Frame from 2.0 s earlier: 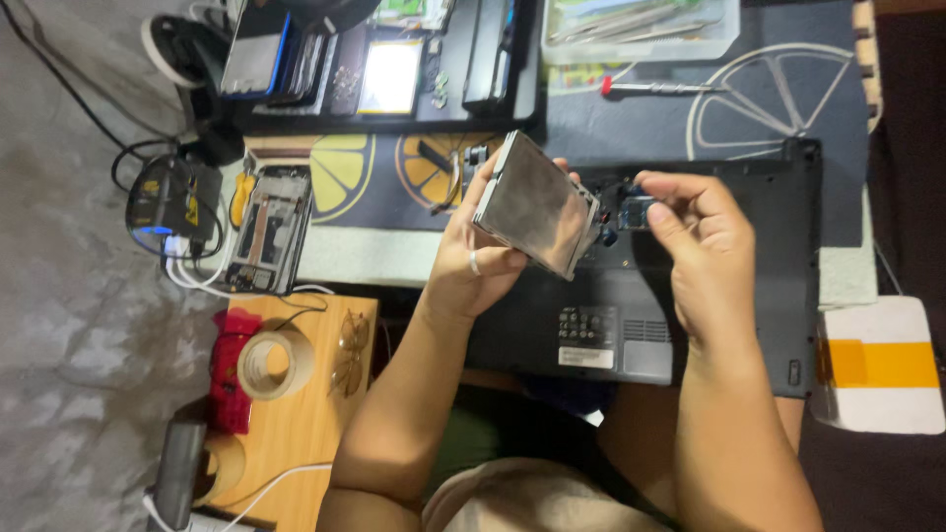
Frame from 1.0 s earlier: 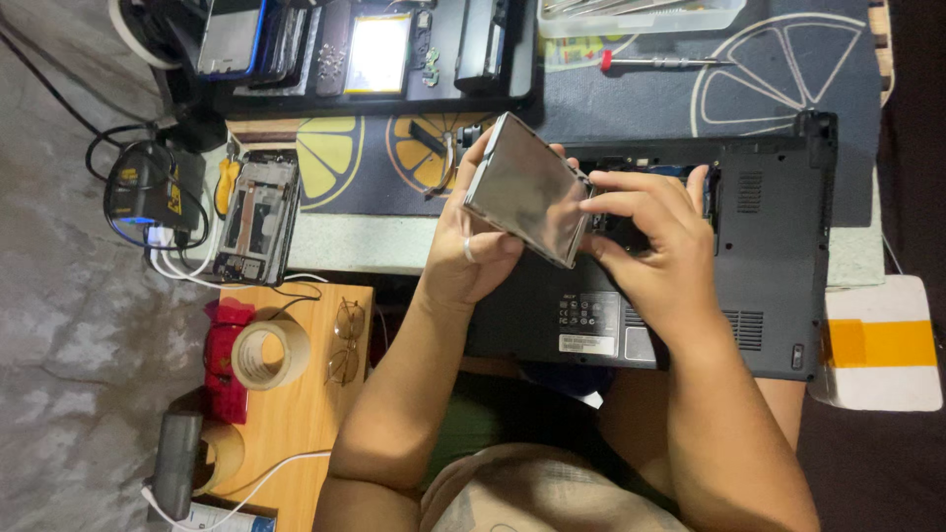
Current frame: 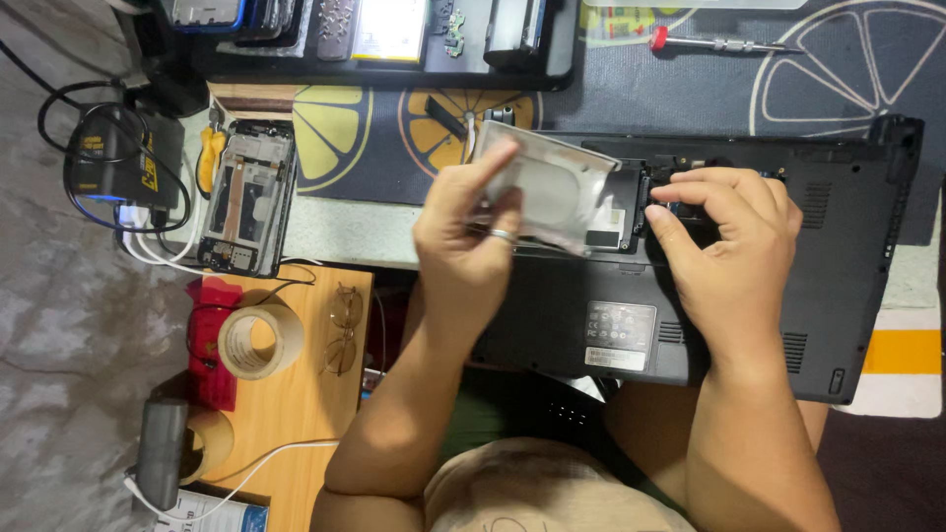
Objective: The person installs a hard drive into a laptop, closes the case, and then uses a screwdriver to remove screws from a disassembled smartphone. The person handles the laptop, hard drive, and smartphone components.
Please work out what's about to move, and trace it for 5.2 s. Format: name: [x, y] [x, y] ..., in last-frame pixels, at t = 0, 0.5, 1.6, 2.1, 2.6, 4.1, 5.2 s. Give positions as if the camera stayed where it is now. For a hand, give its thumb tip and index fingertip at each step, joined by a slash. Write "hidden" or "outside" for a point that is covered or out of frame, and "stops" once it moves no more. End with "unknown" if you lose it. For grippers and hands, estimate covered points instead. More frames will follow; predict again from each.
silver hard drive in caddy: [544, 188] [585, 190] [575, 198] [576, 198] [578, 190] [583, 181] [591, 208]
left hand: [519, 195]/[502, 147] [580, 218]/[576, 161] [591, 257]/[549, 171] [559, 240]/[548, 172] [520, 216]/[539, 166] [549, 207]/[564, 159] [614, 362]/[652, 325]
right hand: [652, 211]/[662, 205] [649, 211]/[661, 203] [601, 251]/[616, 194] [602, 246]/[615, 176] [600, 236]/[620, 160] [611, 226]/[619, 169] [616, 362]/[586, 358]

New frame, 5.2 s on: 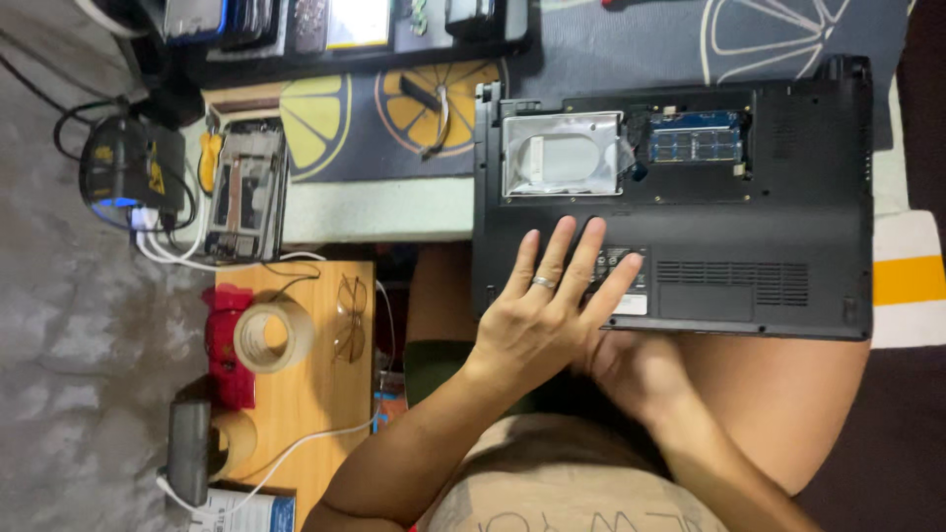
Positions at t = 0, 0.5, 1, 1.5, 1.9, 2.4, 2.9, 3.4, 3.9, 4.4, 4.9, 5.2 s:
silver hard drive in caddy: [562, 154] [577, 168] hidden hidden hidden hidden hidden hidden hidden hidden hidden hidden
black Acer laptop: [673, 207] [708, 240] [565, 108] [673, 198] [727, 229] [700, 197] [709, 187] [727, 169] [742, 187] [721, 163] [706, 144] [694, 145]
left hand: [601, 299]/[632, 256] [625, 311]/[653, 265] [608, 297]/[555, 203] [642, 339]/[619, 262] [670, 356]/[695, 350] [723, 304]/[741, 335] [740, 366]/[755, 356] [590, 299]/[548, 224] [600, 320]/[551, 244] [599, 66]/[493, 57] outside [608, 47]/outside
right hand: [610, 313]/[581, 314] [746, 260]/[698, 226] [759, 145]/[833, 69] [813, 292]/[890, 236] [909, 248]/outside [922, 142]/[931, 116] [870, 231]/[925, 223] [912, 198]/[927, 205] outside [874, 174]/[892, 156] [826, 178]/[859, 153] [804, 183]/[846, 151]

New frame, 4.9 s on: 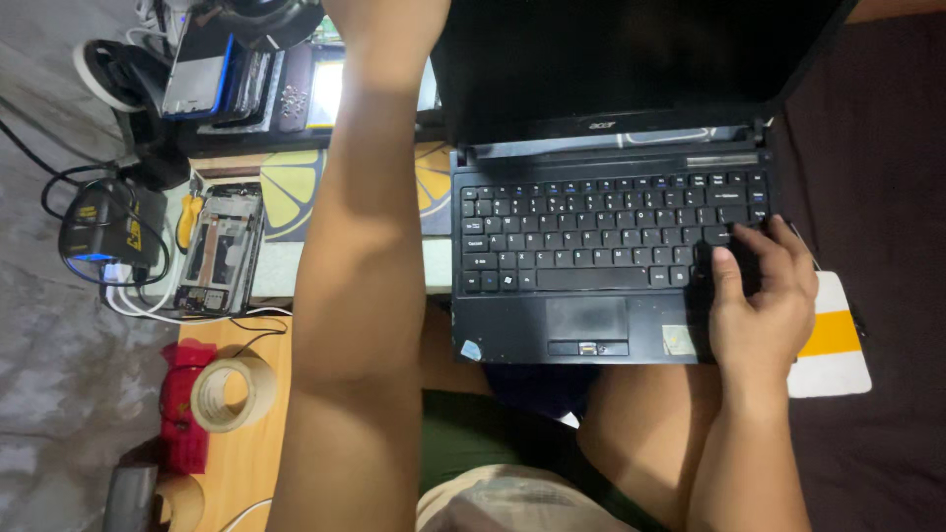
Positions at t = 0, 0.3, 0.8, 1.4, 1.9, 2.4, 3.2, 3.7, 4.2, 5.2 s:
black Acer laptop: [613, 222] [611, 220] [611, 218] [596, 226] [605, 215] [596, 225] [597, 224] [591, 218] [603, 218] [622, 269]
left hand: outside [520, 145]/[492, 102] [610, 293]/[596, 243] [449, 283]/[453, 268] [438, 291]/[437, 282] [466, 281]/[454, 268] [563, 269]/[560, 231] [565, 112]/[535, 63] unknown
right hand: [717, 252]/[741, 232] [702, 255]/[732, 229] [709, 256]/[730, 231] [738, 264]/[766, 241] [762, 258]/[783, 234] [756, 266]/[768, 246] [668, 270]/[688, 254] [622, 267]/[646, 247] [733, 253]/[738, 242] [776, 280]/[812, 266]

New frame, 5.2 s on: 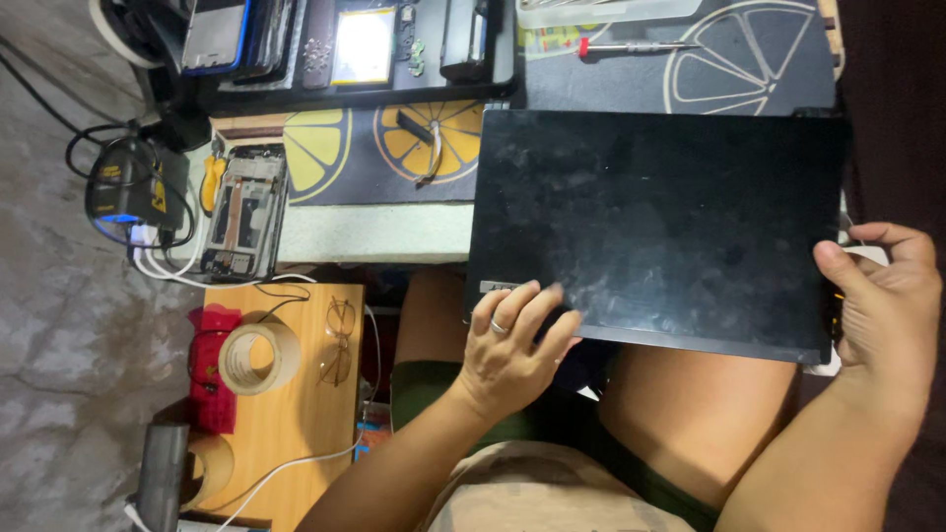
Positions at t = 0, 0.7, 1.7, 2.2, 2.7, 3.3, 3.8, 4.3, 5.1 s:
black Acer laptop: [658, 233] [654, 235] [701, 298] [736, 290] [738, 311] [766, 300] [739, 314] [740, 295] [722, 277]
left hand: [571, 329]/[576, 311] [521, 133]/[487, 88] [449, 183]/[478, 163] [539, 188]/[549, 135] [832, 342]/[799, 236] [572, 232]/[572, 197] [505, 183]/[532, 177] [538, 159]/[554, 151] [472, 181]/[497, 171]
right hand: [818, 250]/[857, 237] [814, 272]/[851, 214] [874, 316]/[859, 297] [906, 307]/[868, 284] [881, 275]/[841, 244] [941, 340]/[881, 342] [901, 406]/[878, 383] [898, 348]/[862, 361] [887, 396]/[873, 380]

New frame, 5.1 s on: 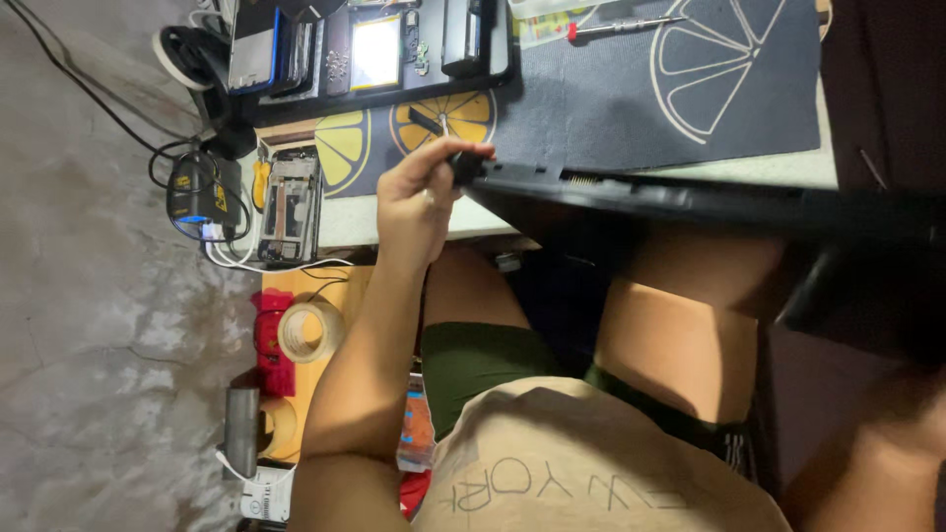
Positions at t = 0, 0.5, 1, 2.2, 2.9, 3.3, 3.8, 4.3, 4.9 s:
silver hard drive in caddy: hidden hidden hidden hidden hidden hidden [481, 17] [561, 160] [545, 170]
black Acer laptop: [702, 236] [711, 242] [644, 257] [650, 226] [651, 239] [649, 140] [528, 153] [652, 212] [641, 210]
left hand: [448, 164]/[471, 152] [457, 163]/[472, 149] [494, 153]/[492, 149] [650, 360]/[678, 319] [666, 341]/[709, 303] [519, 244]/[551, 171] [470, 279]/[406, 210] [572, 325]/[587, 306] [576, 310]/[592, 294]
right hand: [884, 343]/[875, 328] [895, 280]/[881, 284] [820, 232]/[812, 234] [851, 298]/[813, 276] [863, 334]/[822, 305] [634, 293]/[614, 277] [673, 314]/[669, 277] [825, 246]/[813, 220] [802, 213]/[840, 206]

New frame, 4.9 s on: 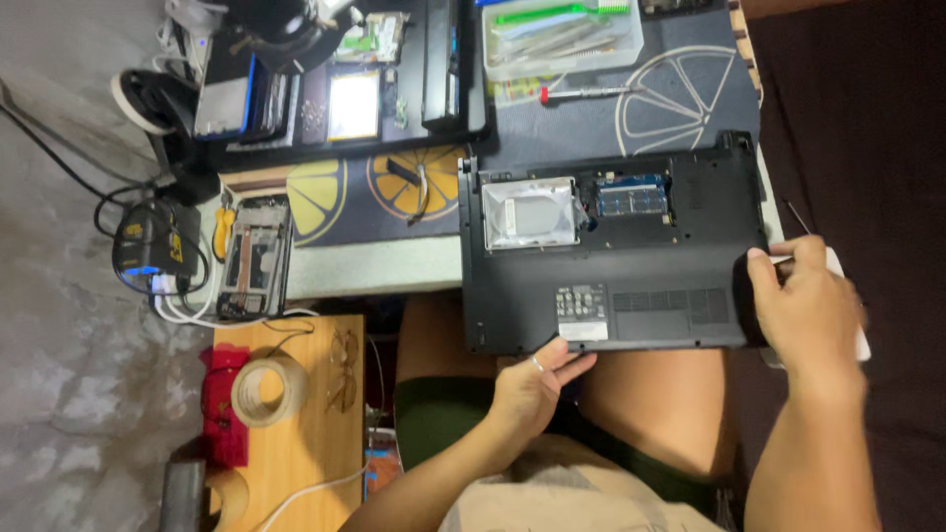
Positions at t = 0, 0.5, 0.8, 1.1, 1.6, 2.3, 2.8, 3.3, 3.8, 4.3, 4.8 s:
black Acer laptop: [613, 251] [631, 266] [615, 255] stops
long black laptop battery: [443, 62] [443, 62] [434, 4] outside [713, 0] [737, 113] [623, 85] [615, 89] [603, 89] [606, 93] [593, 107]
left hand: [560, 344]/[574, 329] [551, 380]/[547, 377] [473, 75]/[439, 41] [444, 76]/[422, 46] [573, 170]/[571, 110] [577, 168]/[560, 126] [507, 114]/[493, 82] [509, 126]/[501, 97] [491, 120]/[484, 98] [477, 123]/[478, 103] [461, 118]/[479, 106]
right hand: [753, 254]/[782, 248] [604, 196]/[634, 164] [599, 195]/[630, 161] [607, 195]/[632, 165] [740, 137]/[706, 111] [720, 138]/[710, 121] [791, 53]/[780, 39] [738, 97]/[743, 74] [732, 103]/[735, 86] stops

